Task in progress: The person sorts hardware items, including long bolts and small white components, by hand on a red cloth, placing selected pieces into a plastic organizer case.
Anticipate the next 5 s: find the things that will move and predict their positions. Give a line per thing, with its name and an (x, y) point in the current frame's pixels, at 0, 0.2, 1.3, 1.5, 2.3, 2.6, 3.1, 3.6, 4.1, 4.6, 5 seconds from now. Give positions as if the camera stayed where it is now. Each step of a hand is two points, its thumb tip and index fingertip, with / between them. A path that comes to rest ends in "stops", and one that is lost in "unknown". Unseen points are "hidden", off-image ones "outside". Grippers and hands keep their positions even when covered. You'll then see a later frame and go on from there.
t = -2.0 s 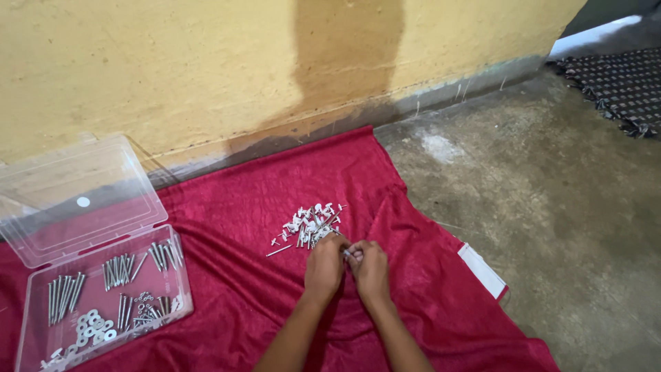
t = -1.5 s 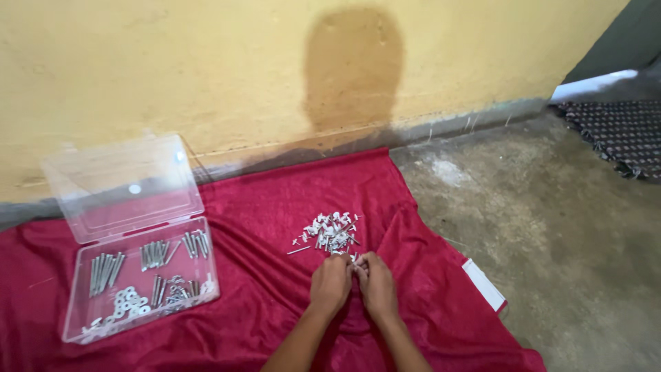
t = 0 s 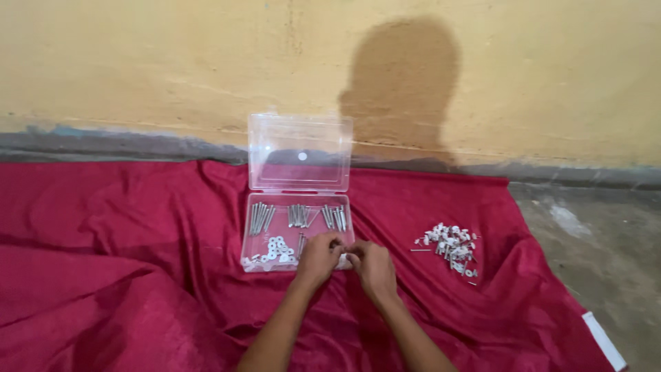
left hand: (339, 247)/(342, 244) (339, 247)/(342, 245) (362, 245)/(361, 244) (384, 247)/(383, 244) (462, 279)/(463, 273) (469, 278)/(469, 273) (465, 273)/(468, 270) (456, 276)/(455, 275) (461, 283)/(454, 268) (455, 281)/(450, 277) (447, 286)/(447, 283)
right hand: (350, 255)/(350, 247) (350, 256)/(350, 250) (368, 254)/(371, 249) (390, 255)/(394, 251) (471, 282)/(472, 278) (478, 281)/(479, 272) (473, 275)/(473, 266) (467, 280)/(471, 264) (465, 283)/(468, 273) (467, 284)/(466, 284) (458, 296)/(459, 292)

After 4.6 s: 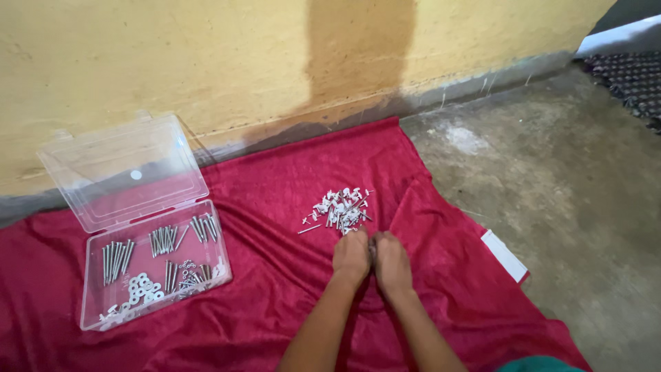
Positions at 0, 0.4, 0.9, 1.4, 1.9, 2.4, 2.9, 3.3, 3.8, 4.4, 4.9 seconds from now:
small metal nut: hidden hidden (297, 241) (228, 248) (215, 263) (213, 265) (213, 268) (212, 269) hidden hidden hidden
left hand: (367, 243)/(363, 240) (355, 254)/(355, 251) (296, 235)/(296, 234) (222, 245)/(225, 238) (208, 262)/(210, 257) (208, 267)/(212, 262) (207, 271)/(213, 268) (206, 272)/(210, 265) (207, 261)/(210, 255) (297, 247)/(303, 241) (340, 242)/(343, 241)
right hand: (375, 244)/(375, 244) (365, 263)/(365, 258) (297, 242)/(298, 236) (228, 249)/(231, 239) (215, 262)/(222, 255) (216, 266)/(220, 265) (215, 268)/(220, 264) (213, 269)/(220, 265) (219, 262)/(220, 258) (308, 239)/(308, 237) (351, 243)/(353, 240)

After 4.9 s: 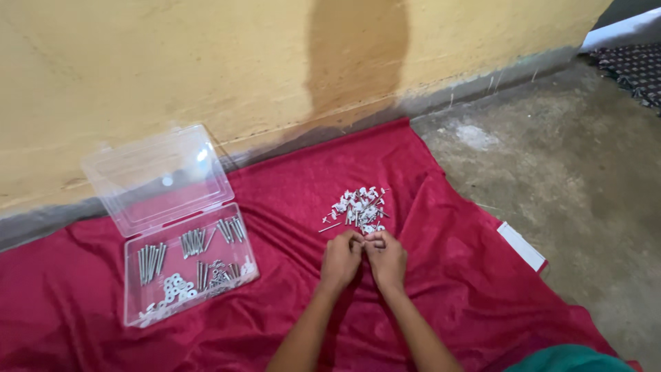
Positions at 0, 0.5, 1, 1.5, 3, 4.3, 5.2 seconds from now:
short metal screw: hidden hidden hidden (359, 244) (246, 262) (245, 268) hidden
left hand: (357, 240)/(359, 239) (363, 229)/(361, 234) (364, 238)/(361, 242) (356, 246)/(353, 257) (243, 262)/(234, 277) (236, 269)/(235, 278) (281, 244)/(279, 247)
right hand: (368, 241)/(369, 237) (371, 233)/(372, 232) (370, 239)/(371, 240) (361, 253)/(362, 255) (248, 266)/(255, 270) (246, 272)/(252, 274) (288, 252)/(289, 252)

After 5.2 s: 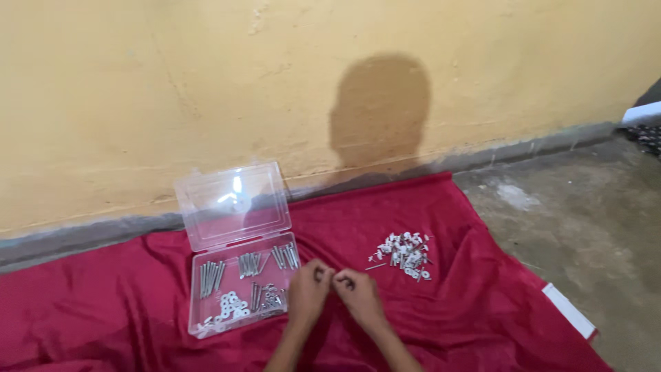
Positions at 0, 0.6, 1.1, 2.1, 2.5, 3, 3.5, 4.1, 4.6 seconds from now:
small metal nut: hidden hidden (427, 274) (396, 283) (321, 282) (293, 292) (297, 293) hidden hidden
left hand: (330, 271)/(327, 273) (422, 279)/(422, 271) (422, 271)/(425, 267) (390, 283)/(392, 281) (318, 281)/(318, 278) (286, 293)/(285, 286) (294, 292)/(296, 296) (295, 295)/(294, 297) (342, 263)/(340, 262)
right hand: (335, 279)/(335, 279) (426, 280)/(427, 274) (429, 280)/(429, 273) (399, 282)/(401, 282) (324, 280)/(326, 277) (300, 288)/(299, 285) (302, 292)/(301, 289) (303, 294)/(301, 292) (349, 265)/(348, 262)

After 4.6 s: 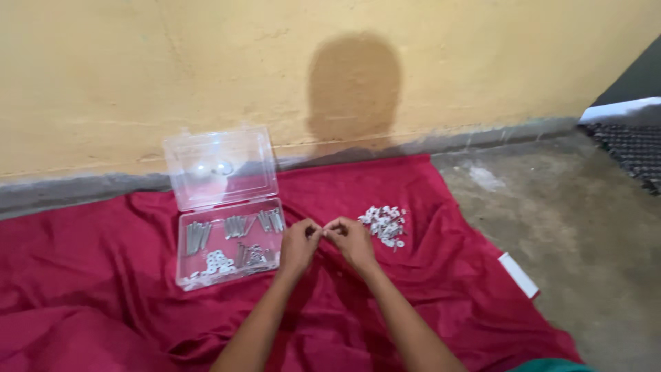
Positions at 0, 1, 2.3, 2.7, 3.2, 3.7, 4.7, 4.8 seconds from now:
flat silver washer: (400, 244) hidden (385, 267) (357, 264) (286, 254) (233, 256) stops
left hand: (320, 230)/(319, 230) (403, 247)/(403, 248) (376, 259)/(376, 261) (353, 261)/(348, 262) (281, 251)/(277, 249) (227, 253)/(223, 252) (234, 256)/(231, 255) (234, 257)/(231, 256)
right hand: (327, 232)/(326, 230) (410, 248)/(408, 247) (387, 268)/(389, 262) (358, 266)/(359, 265) (292, 254)/(294, 249) (240, 253)/(241, 249) (245, 256)/(246, 256) (245, 256)/(246, 255)

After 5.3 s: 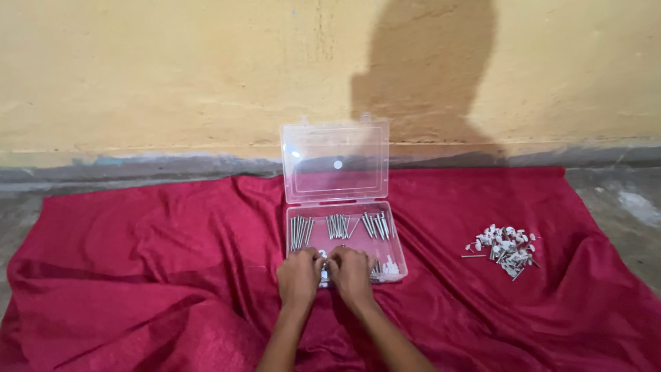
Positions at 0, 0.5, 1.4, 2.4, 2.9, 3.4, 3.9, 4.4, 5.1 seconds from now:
thin metal bolt: hidden hidden hidden (489, 279) (490, 278) (492, 279) (480, 284) (425, 258) (364, 248)
left hand: (320, 259)/(316, 257) (339, 246)/(337, 242) (486, 270)/(486, 270) (483, 279)/(483, 280) (485, 281)/(483, 281) (488, 279)/(487, 281) (476, 283)/(476, 287) (420, 262)/(418, 261) (360, 248)/(360, 248)
right hand: (330, 261)/(330, 261) (345, 243)/(345, 239) (491, 272)/(485, 270) (489, 284)/(485, 284) (491, 286)/(487, 284) (492, 287)/(488, 285) (481, 293)/(475, 291) (428, 266)/(422, 266) (369, 249)/(368, 248)

